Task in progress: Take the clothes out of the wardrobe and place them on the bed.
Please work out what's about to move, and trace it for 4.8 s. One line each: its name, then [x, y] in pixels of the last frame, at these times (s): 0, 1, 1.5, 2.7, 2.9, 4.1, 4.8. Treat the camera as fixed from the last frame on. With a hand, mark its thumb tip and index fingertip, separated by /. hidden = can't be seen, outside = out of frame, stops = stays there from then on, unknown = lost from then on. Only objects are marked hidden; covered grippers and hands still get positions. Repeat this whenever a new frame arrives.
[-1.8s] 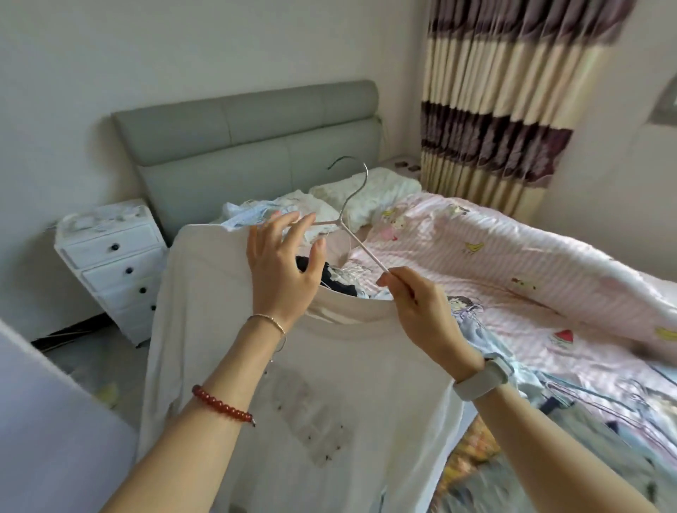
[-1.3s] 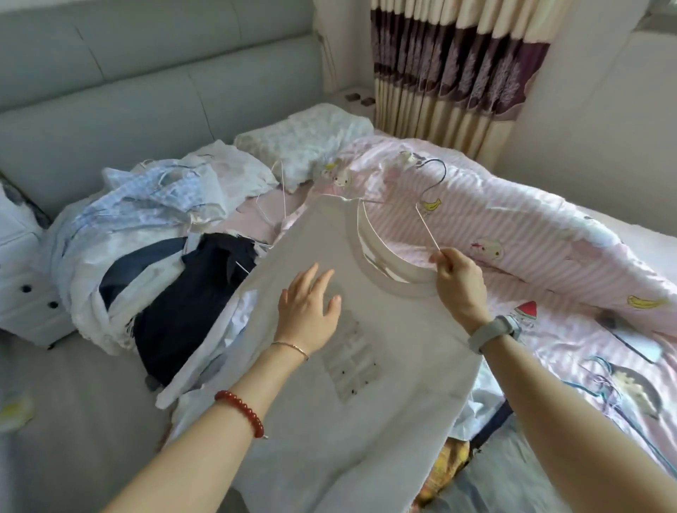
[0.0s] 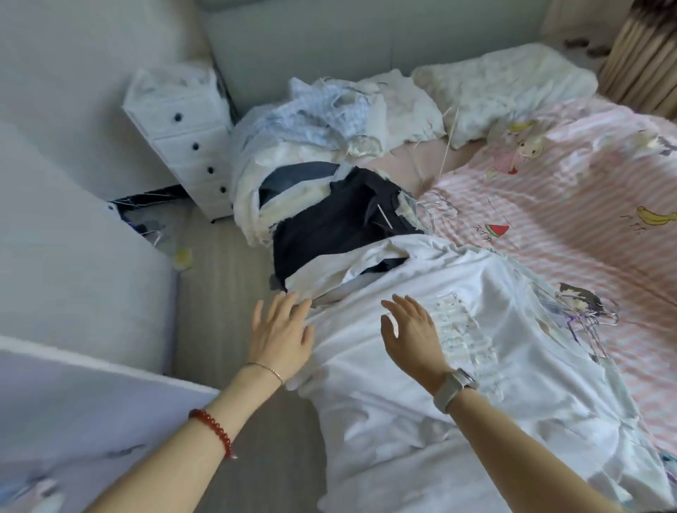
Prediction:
cream top with black bows on hanger: hidden hidden hidden hidden hidden [180, 209] [139, 51]

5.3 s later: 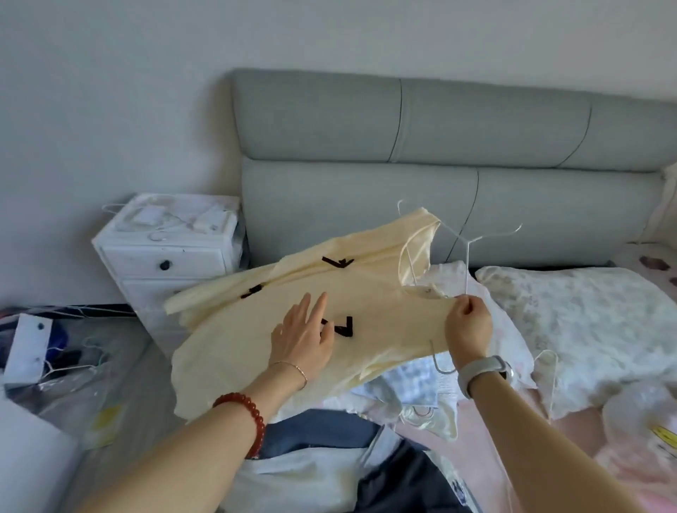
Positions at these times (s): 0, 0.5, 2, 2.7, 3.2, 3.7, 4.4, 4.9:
cream top with black bows on hanger: [307, 317] [308, 330] [310, 335] stops
left hand: [328, 316]/[323, 286] [337, 363]/[339, 344] unknown
right hand: [467, 299]/[453, 305] [447, 356]/[451, 347] unknown

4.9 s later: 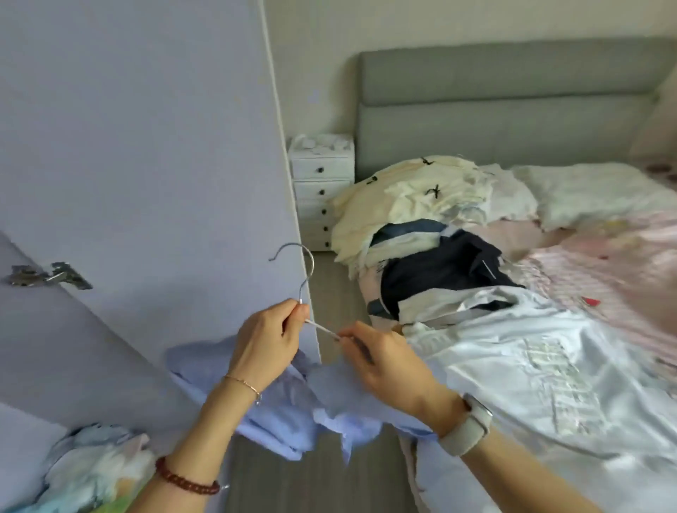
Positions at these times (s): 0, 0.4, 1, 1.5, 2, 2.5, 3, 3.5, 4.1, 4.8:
blue collared shirt on hanger: [307, 402] [384, 466] [483, 418] [558, 405] [498, 433] [478, 366] stops
left hand: [305, 302]/[298, 324] [437, 374]/[422, 394] [674, 312]/[638, 325] outside [561, 395]/[559, 373] [558, 364]/[555, 349] [340, 330]/[336, 322] outside unknown
right hand: [340, 338]/[332, 332] [454, 421]/[442, 420] [666, 376]/[643, 372] outside outside [644, 387]/[655, 376] [400, 334]/[390, 329] [11, 492]/[5, 488] unknown

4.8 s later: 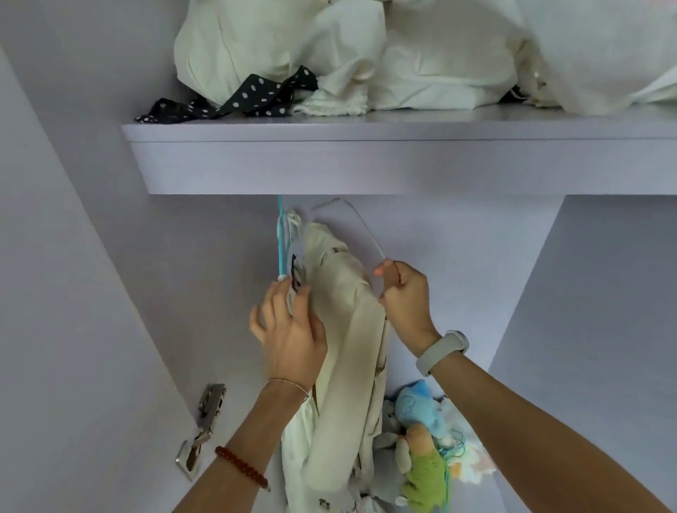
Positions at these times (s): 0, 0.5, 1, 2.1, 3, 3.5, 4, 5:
beige trousers on hanger: [347, 354] [526, 495] outside hidden hidden hidden hidden hidden
left hand: [307, 318]/[308, 288] [486, 311]/[480, 293] outside unknown
right hand: [387, 266]/[372, 279] [604, 433]/[596, 464] outside unknown

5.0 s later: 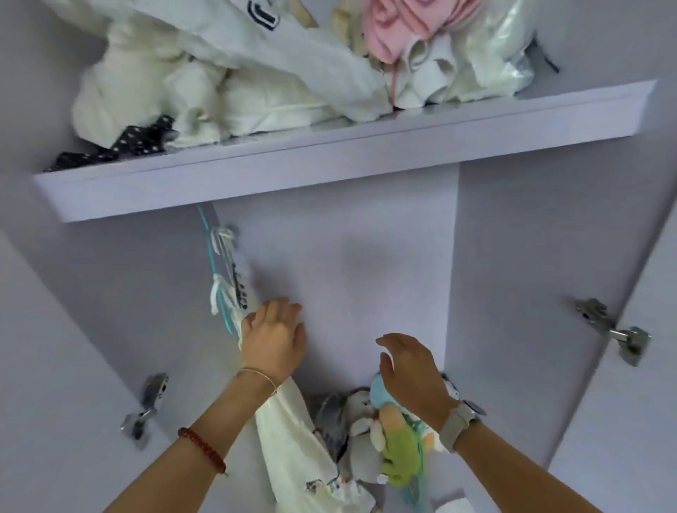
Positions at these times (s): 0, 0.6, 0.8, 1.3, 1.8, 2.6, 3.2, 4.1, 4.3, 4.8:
white strap dress on teal hanger: [288, 434] [256, 388] [252, 381] [306, 414] [460, 480] outside hidden hidden hidden hidden
left hand: [299, 327]/[296, 322] [242, 277]/[242, 279] [242, 265]/[248, 266] [365, 368]/[373, 352] [466, 379]/[443, 346] outside unknown
right hand: [384, 359]/[376, 349] [309, 307]/[304, 297] [313, 288]/[306, 281] [361, 285]/[350, 285] [661, 362]/[637, 367] unknown

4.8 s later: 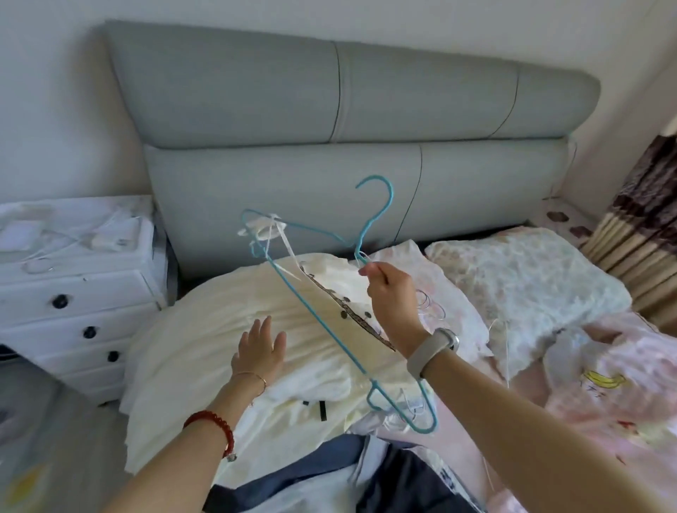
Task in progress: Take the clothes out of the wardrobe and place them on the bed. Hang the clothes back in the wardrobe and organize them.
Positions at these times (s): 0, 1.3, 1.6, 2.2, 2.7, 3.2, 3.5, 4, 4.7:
left hand: [282, 332]/[269, 314] outside outside outside outside unknown
right hand: [373, 266]/[359, 273] outside outside outside outside outside unknown

